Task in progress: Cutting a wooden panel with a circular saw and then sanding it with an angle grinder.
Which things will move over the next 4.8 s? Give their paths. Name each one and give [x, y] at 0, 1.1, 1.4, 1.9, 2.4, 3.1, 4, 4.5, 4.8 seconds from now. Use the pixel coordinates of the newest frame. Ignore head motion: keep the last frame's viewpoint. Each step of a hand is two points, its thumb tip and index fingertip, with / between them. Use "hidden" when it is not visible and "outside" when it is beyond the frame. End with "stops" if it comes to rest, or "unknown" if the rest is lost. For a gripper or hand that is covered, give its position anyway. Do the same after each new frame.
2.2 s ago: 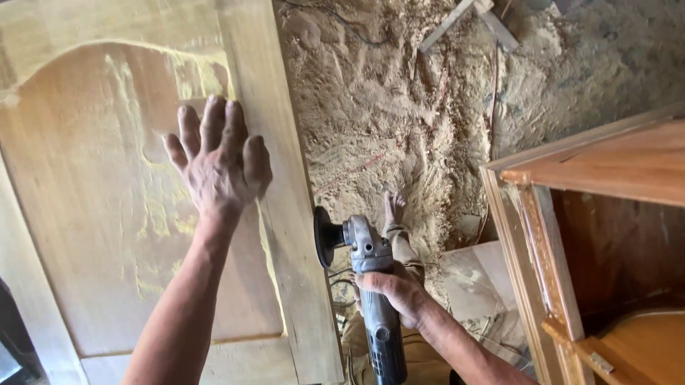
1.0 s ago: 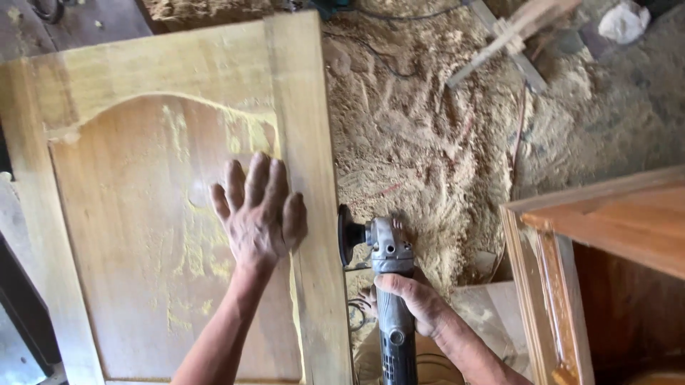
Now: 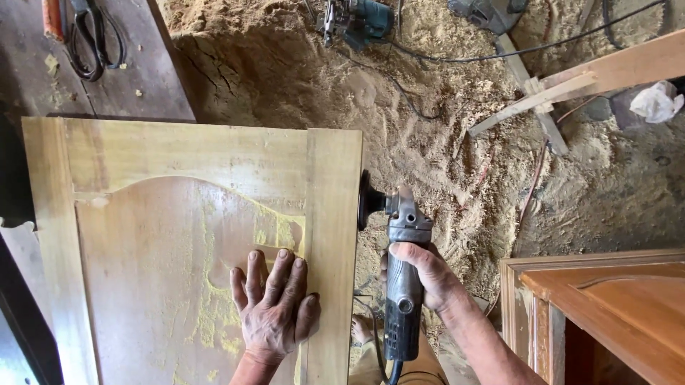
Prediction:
grey angle grinder with sanding disc: [405, 265] [412, 209] [405, 263] [395, 361] outside outside [473, 353] [426, 335] outside
pale wooden door panel with arched inset: [190, 299] [194, 296] [195, 301] [193, 307] [199, 328] [199, 328] [199, 328] [203, 315] [194, 301]
left hand: [312, 296]/[302, 260] [314, 294]/[302, 259] [314, 295]/[302, 258] [314, 297]/[299, 257] [340, 329]/[349, 313] outside [364, 240]/[341, 255] [277, 259]/[245, 225] [268, 319]/[232, 284]
right hand: [394, 253]/[387, 244] [402, 200]/[396, 195] [394, 255]/[388, 238] [384, 355]/[380, 330] outside outside [466, 345]/[453, 343] [416, 328]/[406, 316] [395, 378]/[386, 355]

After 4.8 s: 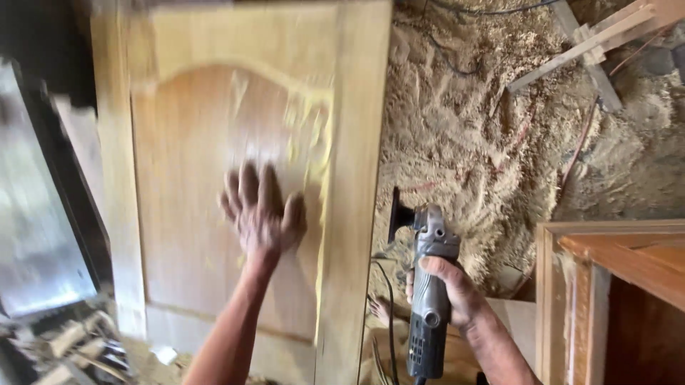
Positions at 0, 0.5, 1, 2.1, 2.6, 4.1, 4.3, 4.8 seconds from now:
grey angle grinder with sanding disc: [431, 281] outside outside outside outside [419, 256] [417, 338] [411, 336]
pale wooden door panel with arched inset: [230, 187] [226, 240] [221, 260] [218, 245] [218, 259] [228, 186] [228, 198] [230, 204]
left hand: [298, 197]/[265, 165] [306, 264]/[284, 215] [310, 267]/[288, 221] [311, 264]/[289, 218] [312, 266]/[289, 219] [322, 260]/[297, 217] [318, 260]/[294, 216] [313, 190]/[288, 154]
right hand: [422, 268]/[413, 257] outside/[390, 380] outside outside/[389, 382] outside [406, 240]/[402, 239] [405, 323]/[408, 264] [398, 326]/[382, 320]

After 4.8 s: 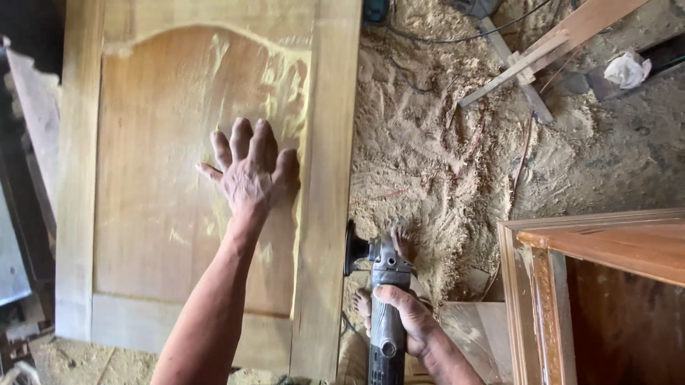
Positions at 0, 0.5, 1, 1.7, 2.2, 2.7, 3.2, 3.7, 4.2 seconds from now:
grey angle grinder with sanding disc: [389, 305] [393, 235] [398, 178] [407, 174] [397, 192] [397, 161] [401, 139] [402, 108] [409, 98]
pale wooden door panel with arched inset: [201, 171] [204, 149] [206, 130] [204, 138] [207, 126] [208, 105] [203, 96] stops
left hand: [288, 152]/[263, 123] [300, 121]/[271, 95] [303, 131]/[274, 92] [302, 122]/[276, 93] [312, 70]/[278, 49] [315, 83]/[308, 52] stops
right hand: [376, 293]/[359, 295] [383, 219]/[374, 225] [389, 160]/[384, 170] [399, 156]/[387, 163] [385, 178]/[373, 185] [387, 147]/[384, 158] [390, 123]/[379, 134] [392, 94]/[374, 106] [399, 82]/[391, 97]

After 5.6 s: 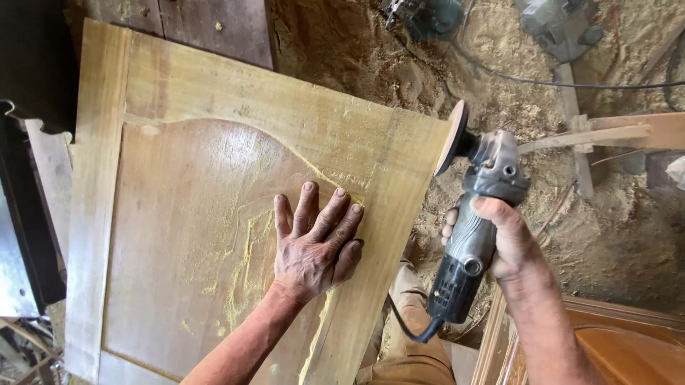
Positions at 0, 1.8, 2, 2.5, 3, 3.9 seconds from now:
grey angle grinder with sanding disc: [478, 214] outside outside [398, 371] [528, 149] outside
pale wooden door panel with arched inset: [227, 257] [204, 331] [200, 330] [202, 296] [220, 256] [222, 301]
left hand: [358, 243]/[363, 208] [267, 382]/[273, 341] [272, 381]/[275, 347] [272, 376]/[271, 349] [275, 357]/[272, 335] [276, 370]/[273, 347]
right hand: [472, 200]/[459, 194] outside outside outside/[418, 367] [502, 171]/[505, 155] outside/[403, 372]

